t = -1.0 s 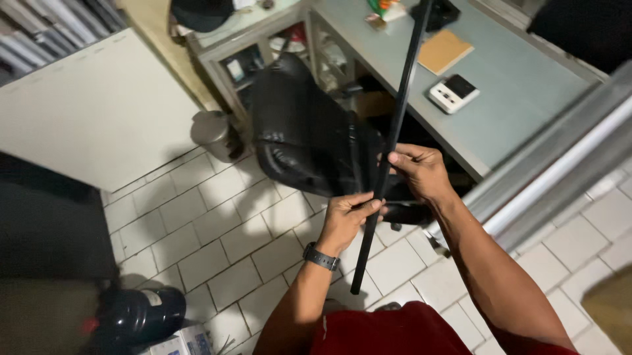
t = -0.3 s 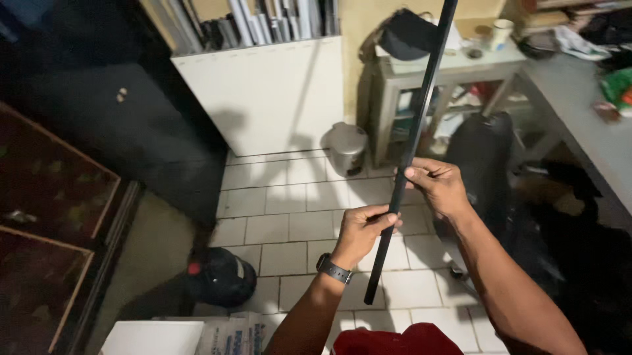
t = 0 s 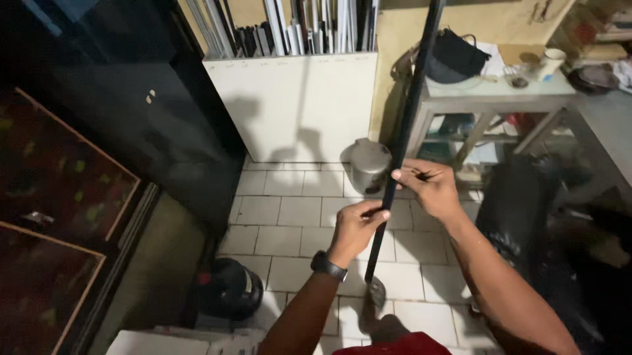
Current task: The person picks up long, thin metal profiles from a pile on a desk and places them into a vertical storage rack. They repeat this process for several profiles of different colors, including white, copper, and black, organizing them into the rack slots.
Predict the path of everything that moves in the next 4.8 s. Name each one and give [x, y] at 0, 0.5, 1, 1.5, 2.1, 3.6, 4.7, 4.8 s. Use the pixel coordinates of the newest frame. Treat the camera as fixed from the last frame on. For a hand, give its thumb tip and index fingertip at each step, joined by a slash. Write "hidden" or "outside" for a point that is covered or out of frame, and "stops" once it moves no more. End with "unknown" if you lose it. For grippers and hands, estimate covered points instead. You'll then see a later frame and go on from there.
long black metal profile: [404, 140] [337, 43] outside outside outside outside outside outside
left hand: [387, 208]/[384, 198] [334, 10]/[328, 1] outside outside outside outside [329, 26]/[333, 8] [328, 33]/[333, 17]
right hand: [396, 172]/[397, 161] [337, 72]/[339, 71] [324, 5]/[327, 4] outside outside outside [350, 41]/[347, 39] [350, 47]/[347, 46]

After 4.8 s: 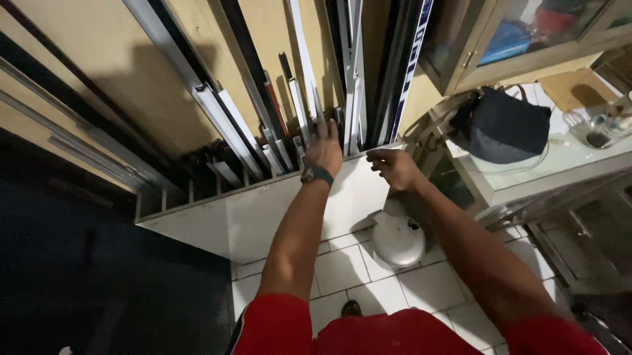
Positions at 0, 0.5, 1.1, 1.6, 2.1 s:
left hand: [334, 148]/[334, 121] [334, 115]/[330, 108] [341, 148]/[334, 130] [338, 143]/[333, 131] [407, 191]/[408, 184]
right hand: [375, 162]/[367, 157] [397, 166]/[390, 161] [386, 163]/[384, 157] [389, 164]/[388, 159] [434, 213]/[433, 214]

